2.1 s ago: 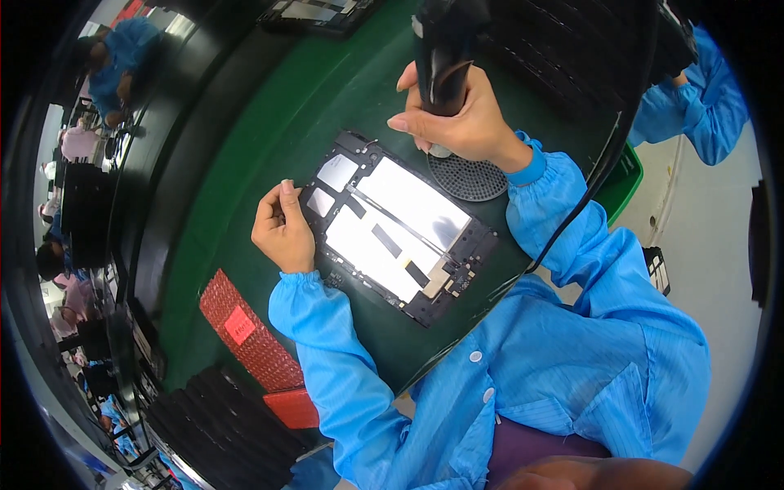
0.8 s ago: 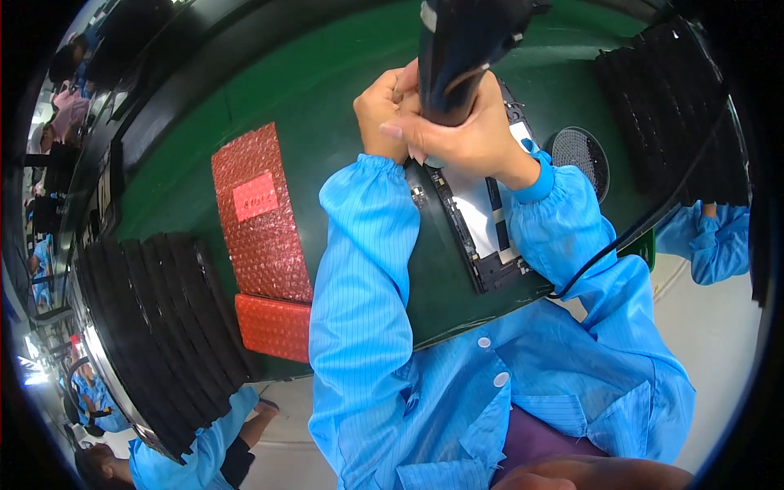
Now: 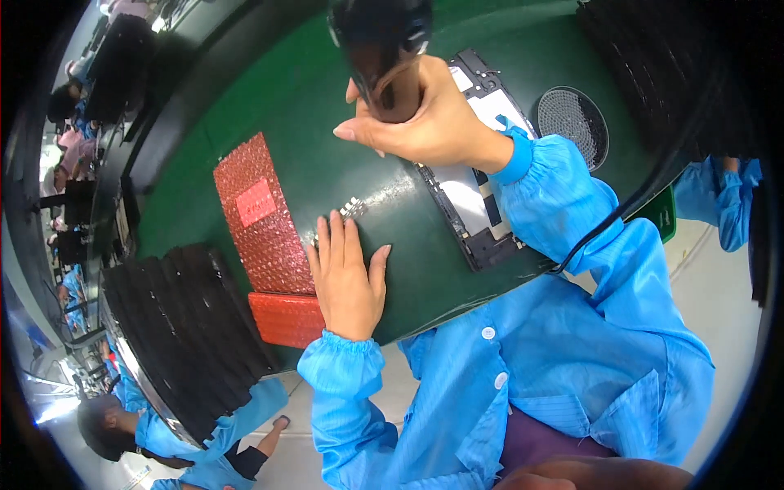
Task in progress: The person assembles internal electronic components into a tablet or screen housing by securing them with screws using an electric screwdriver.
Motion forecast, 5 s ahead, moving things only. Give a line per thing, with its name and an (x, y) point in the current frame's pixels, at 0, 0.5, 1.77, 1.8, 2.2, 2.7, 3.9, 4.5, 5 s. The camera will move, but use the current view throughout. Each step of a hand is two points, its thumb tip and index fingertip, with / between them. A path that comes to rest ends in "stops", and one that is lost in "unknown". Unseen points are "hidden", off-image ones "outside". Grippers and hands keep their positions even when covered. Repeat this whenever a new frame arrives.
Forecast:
black electric screwdriver: (385, 59) (550, 31) (536, 65) (554, 59) (613, 49) (631, 68) (610, 43) (610, 36) (640, 57)
open tablet housing with silver panels: (475, 171) (418, 125) outside (374, 3) (166, 134) stops
open tablet housing with silver panels: hidden hidden hidden hidden (442, 129) (459, 148) stops
strip of small metal clips: (347, 211) (330, 229) (330, 229) (330, 229) (330, 229) (345, 231) (389, 221) (383, 205) (390, 197)
left hand: (386, 249)/(354, 220) (461, 219)/(452, 188) (355, 32)/outside (367, 50)/(370, 7) (471, 244)/(462, 202) (332, 257)/(315, 252) (480, 227)/(478, 226) (404, 218)/(398, 202) (360, 209)/(367, 196)
right hand: (347, 133)/(353, 93) (476, 112)/(474, 41) (521, 115)/(516, 77) (533, 101)/(529, 66) (586, 60)/(565, 19) (596, 69)/(581, 33) (561, 61)/(573, 49) (559, 52)/(572, 39) (593, 54)/(602, 26)

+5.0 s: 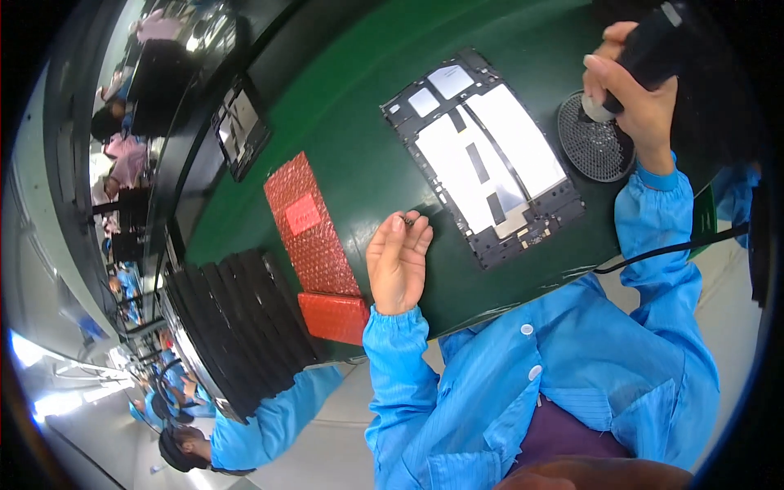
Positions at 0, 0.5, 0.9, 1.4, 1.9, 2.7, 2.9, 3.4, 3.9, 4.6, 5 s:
black electric screwdriver: (644, 61) (620, 64) (455, 47) (398, 69) (397, 73) (644, 36) (622, 38) (611, 34) (637, 58) (422, 96) (426, 96)
open tablet housing with silver panels: (481, 159) (481, 159) (481, 159) (481, 159) (481, 159) (490, 163) (502, 180) (510, 184) (514, 187) (493, 208) (490, 210)
strip of small metal clips: (416, 214) (407, 236) stops
left hand: (392, 224)/(397, 213) (406, 184)/(409, 179) (418, 153)/(417, 150) (426, 155)/(418, 148) (425, 156)/(418, 150) (426, 165)/(379, 115) (437, 182)/(393, 125) (440, 189)/(399, 129) (446, 180)/(409, 132) (446, 168)/(418, 129) (446, 167)/(420, 127)
right hand: (594, 64)/(601, 31) (530, 105)/(538, 56) (385, 130)/(382, 76) (356, 144)/(354, 102) (356, 148)/(355, 108) (557, 52)/(570, 27) (571, 45)/(584, 28) (560, 54)/(574, 40) (565, 62)/(578, 26) (377, 169)/(373, 129) (381, 170)/(379, 132)

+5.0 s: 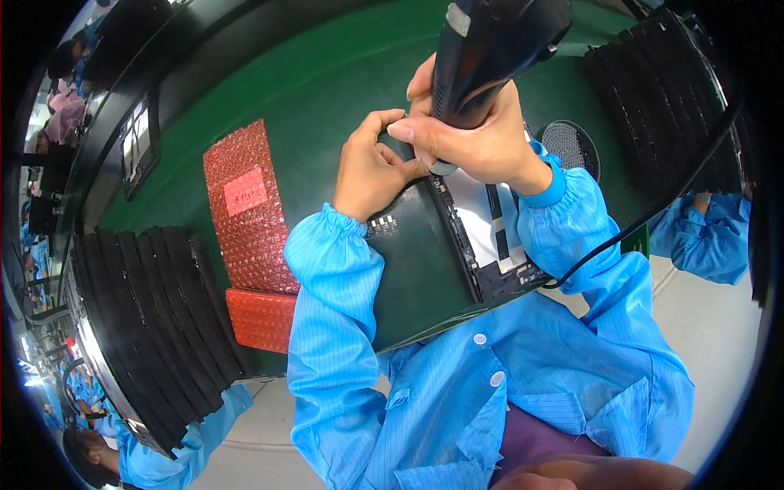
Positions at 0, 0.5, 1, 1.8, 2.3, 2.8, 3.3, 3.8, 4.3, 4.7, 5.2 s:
black electric screwdriver: (480, 67) (491, 66) (618, 81) (556, 130) (566, 126) (640, 107) (630, 85) (615, 81) (629, 104) (636, 112) (643, 106)
open tablet housing with silver panels: (480, 206) (490, 203) (421, 64) (287, 15) stops
open tablet housing with silver panels: hidden hidden (86, 358) (106, 370) (102, 348) (294, 191) (474, 167) (464, 171) stops
strip of small metal clips: (382, 225) (382, 225) (382, 225) (382, 225) (382, 225) (382, 225) (382, 225) (382, 225) (375, 233) (370, 238) (383, 226)
left hand: (427, 162)/(406, 117) (399, 185)/(398, 172) (428, 149)/(424, 119) (104, 382)/(95, 383) (108, 377)/(107, 371) (233, 279)/(208, 238) (446, 212)/(427, 197) (503, 259)/(505, 241) (402, 240)/(394, 225) (345, 253)/(335, 243) (358, 234)/(355, 232)
right hand: (399, 131)/(411, 89) (410, 113)/(426, 81) (539, 87)/(554, 60) (519, 136)/(524, 111) (521, 136)/(527, 109) (583, 117)/(593, 52) (592, 84)/(604, 71) (575, 85)/(585, 78) (598, 95)/(611, 72) (606, 104)/(615, 77) (582, 112)/(601, 74)

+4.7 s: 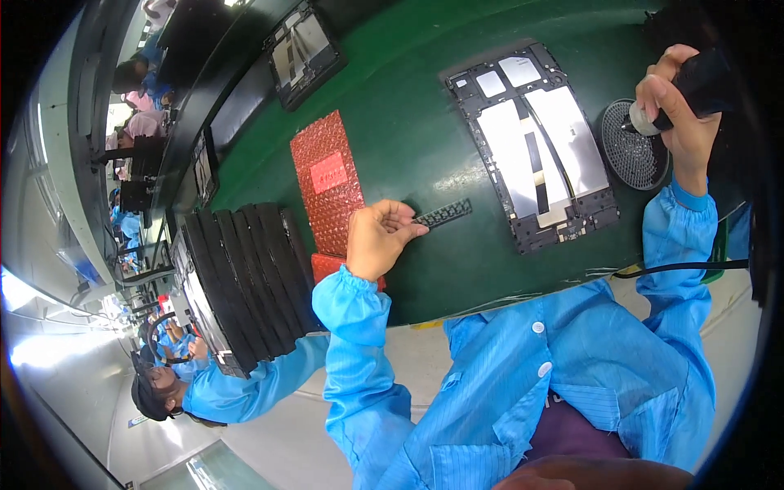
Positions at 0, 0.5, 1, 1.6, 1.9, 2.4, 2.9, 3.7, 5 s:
black electric screwdriver: (688, 92) (683, 85) (519, 27) (489, 34) (473, 37) (461, 44) (595, 25) (658, 50) (465, 48)
open tablet housing with silver panels: (530, 147) (530, 147) (530, 147) (530, 147) (530, 147) (530, 147) (527, 147) (540, 161) (533, 173)
left hand: (418, 227)/(409, 218) (425, 212)/(423, 210) (473, 140)/(473, 135) (480, 136)/(477, 132) (475, 134)/(470, 129) (472, 126)/(472, 126) (481, 136)/(444, 93) (481, 159)/(443, 96) (474, 140)/(467, 102)
right hand: (655, 83)/(660, 49) (615, 95)/(631, 49) (452, 90)/(462, 47) (431, 99)/(437, 56) (423, 103)/(427, 63) (419, 120)/(426, 79) (523, 57)/(531, 16) (609, 62)/(622, 53) (422, 119)/(430, 83)

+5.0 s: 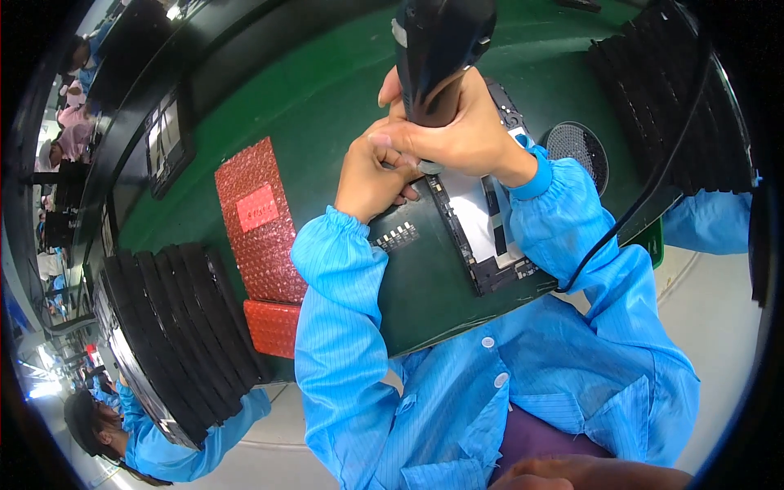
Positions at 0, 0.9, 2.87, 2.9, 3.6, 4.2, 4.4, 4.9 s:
black electric screwdriver: (436, 67) (424, 81) (574, 96) (576, 100) (655, 100) (630, 88) (631, 84) (616, 85)
open tablet housing with silver panels: (480, 198) (492, 194) (275, 42) stops
open tablet housing with silver panels: (132, 365) (132, 365) (135, 349) (132, 340) (467, 174) (472, 179) stops
left hand: (418, 168)/(410, 128) (508, 293)/(513, 263) (121, 385)/(110, 368) (116, 371)/(105, 347) (442, 181)/(429, 167) (424, 192)/(407, 201) (483, 240)/(471, 227) (507, 223)/(508, 213)
right hand: (381, 143)/(390, 104) (379, 150)/(388, 115) (513, 114)/(517, 80) (527, 113)/(529, 80) (609, 99)/(615, 82) (586, 98)/(594, 83) (587, 96)/(595, 81) (576, 98)/(586, 83)

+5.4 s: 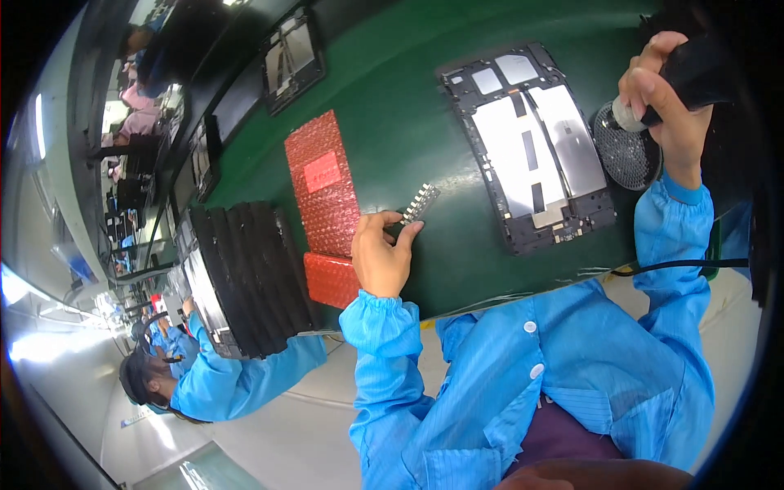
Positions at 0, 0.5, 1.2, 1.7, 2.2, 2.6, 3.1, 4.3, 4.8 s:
black electric screwdriver: (680, 83) (653, 63) (598, 44) (534, 24) (494, 31) (494, 39) (496, 36) (667, 61) (665, 61)
open tablet housing with silver panels: (529, 147) (529, 147) (529, 147) (529, 147) (529, 147) (529, 147) (529, 147) (541, 176) (546, 180)
strip of small metal clips: (419, 205) (425, 198) (445, 188) hidden hidden hidden hidden hidden hidden
left hand: (412, 225)/(394, 216) (424, 219)/(408, 217) (436, 192)/(439, 174) (472, 132)/(473, 129) (478, 134)/(478, 134) (478, 131)/(474, 128) (481, 130)/(476, 125) (480, 168)/(446, 99) (482, 162)/(456, 98)
right hand: (650, 82)/(651, 44) (587, 85)/(599, 35) (500, 101)/(510, 43) (453, 89)/(465, 48) (429, 102)/(439, 62) (427, 109)/(435, 65) (434, 99)/(438, 60) (615, 70)/(629, 58) (613, 74)/(626, 60)

